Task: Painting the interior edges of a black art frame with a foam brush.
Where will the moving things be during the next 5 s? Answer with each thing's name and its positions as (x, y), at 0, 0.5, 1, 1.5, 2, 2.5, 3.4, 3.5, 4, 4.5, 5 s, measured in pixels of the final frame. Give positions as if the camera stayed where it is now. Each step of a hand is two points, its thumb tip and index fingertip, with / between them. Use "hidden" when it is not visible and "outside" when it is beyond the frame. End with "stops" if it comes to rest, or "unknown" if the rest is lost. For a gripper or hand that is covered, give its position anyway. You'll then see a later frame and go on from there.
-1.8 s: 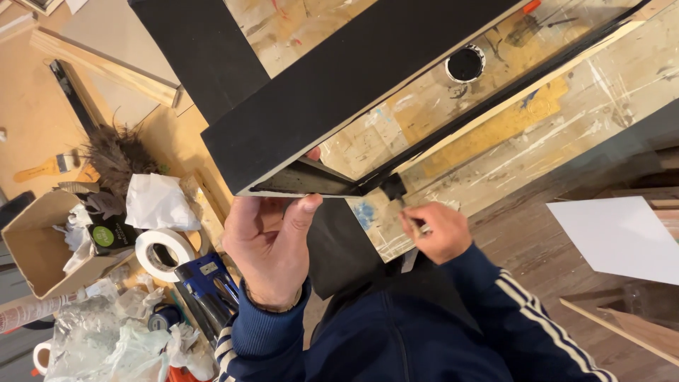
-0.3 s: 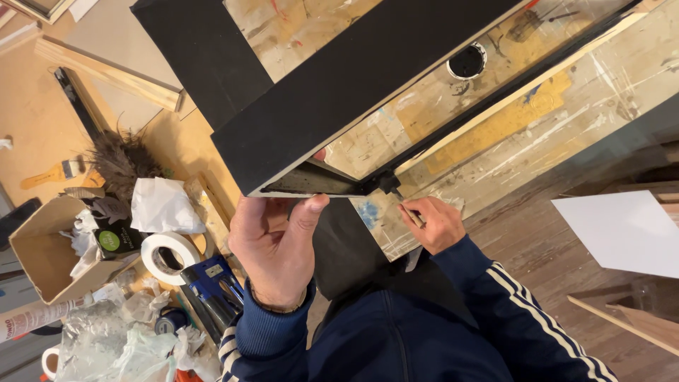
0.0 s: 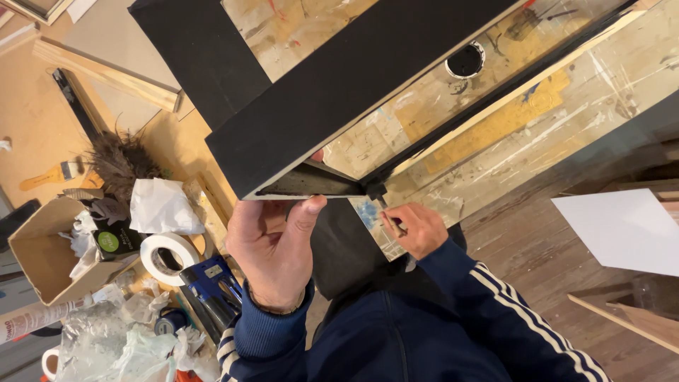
black wooden art frame: (359, 74) (349, 79) (376, 61) (394, 63) (409, 67) (414, 80) (403, 71) (402, 72) (399, 78) (400, 77) (409, 79)
black foam brush with wooden handle: (383, 205) (434, 176) (398, 183) (494, 122) (422, 170) (466, 134) (412, 166) (441, 152) (431, 163) (431, 160) (389, 159)
left hand: (311, 200)/(287, 177) (307, 201)/(274, 164) (315, 193)/(287, 164) (314, 194)/(289, 167) (294, 208)/(203, 174) (307, 206)/(258, 172) (296, 203)/(265, 180) (294, 206)/(266, 182) (292, 207)/(261, 182) stops
right hand: (381, 216)/(391, 214) (437, 189)/(445, 185) (410, 174)/(414, 175) (509, 116)/(514, 117) (443, 169)/(445, 149) (478, 132)/(482, 121) (428, 163)/(431, 153) (465, 149)/(469, 138) (449, 160)/(453, 152) (449, 157)/(453, 149) (401, 157)/(405, 148)

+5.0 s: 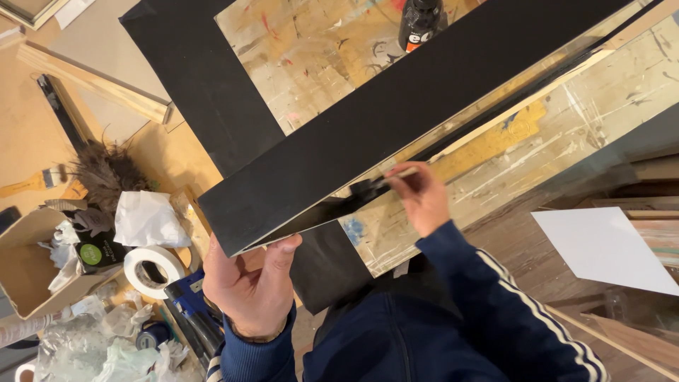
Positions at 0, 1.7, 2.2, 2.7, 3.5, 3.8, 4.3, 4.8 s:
black wooden art frame: (401, 117) hidden hidden (487, 72) (504, 79) (505, 69) (502, 61) (503, 61)
black foam brush with wooden handle: (380, 181) (609, 53) (493, 126) (513, 112) (539, 115) (547, 116) (545, 109) (504, 126)
right hand: (391, 180)/(395, 171) (589, 83)/(582, 67) (510, 152)/(487, 134) (503, 112)/(501, 99) (521, 85)/(524, 68) (578, 104)/(587, 88) (576, 95)/(582, 81) (530, 116)/(536, 103)

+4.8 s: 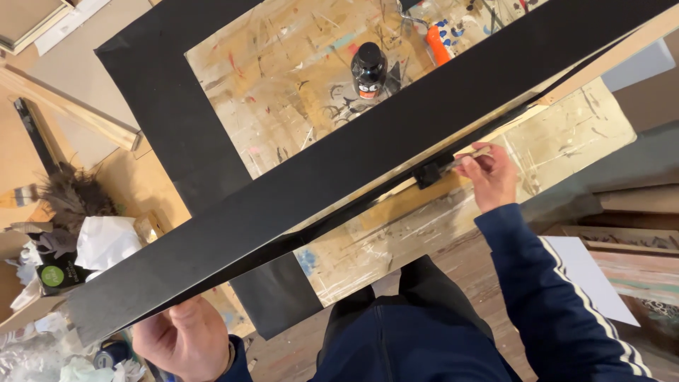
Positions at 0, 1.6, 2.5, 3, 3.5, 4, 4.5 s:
black wooden art frame: (403, 127) (318, 143) (378, 149) (384, 154) (389, 159) (393, 163) (394, 164)
black foam brush with wooden handle: (446, 167) (341, 228) (522, 146) (408, 192) (413, 190) (423, 189) (452, 177)
left hand: (176, 304)/(178, 277) (188, 284)/(181, 267) (173, 283)/(154, 257) unknown
right hand: (468, 159)/(474, 147) (354, 222)/(355, 214) (542, 145)/(545, 146) (429, 185)/(428, 182) (437, 183)/(438, 180) (446, 182)/(446, 179) (478, 171)/(478, 170)

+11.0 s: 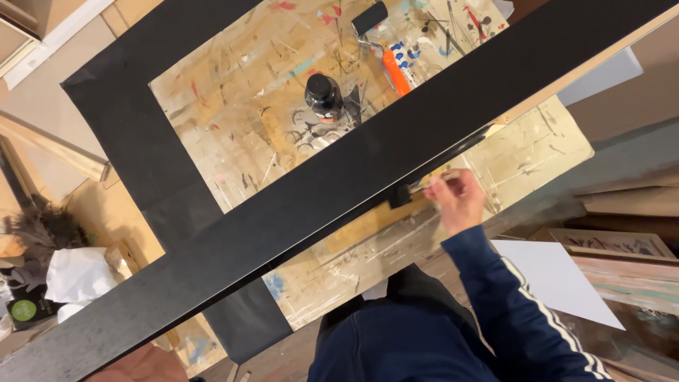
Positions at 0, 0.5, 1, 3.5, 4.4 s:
black wooden art frame: hidden hidden (286, 186) hidden (347, 216)
black foam brush with wooden handle: (418, 188) (446, 182) (319, 246) hidden (364, 152)
right hand: (439, 177)/(445, 178) (474, 169)/(472, 166) (328, 239)/(329, 232) (396, 175)/(394, 160) (357, 149)/(369, 143)

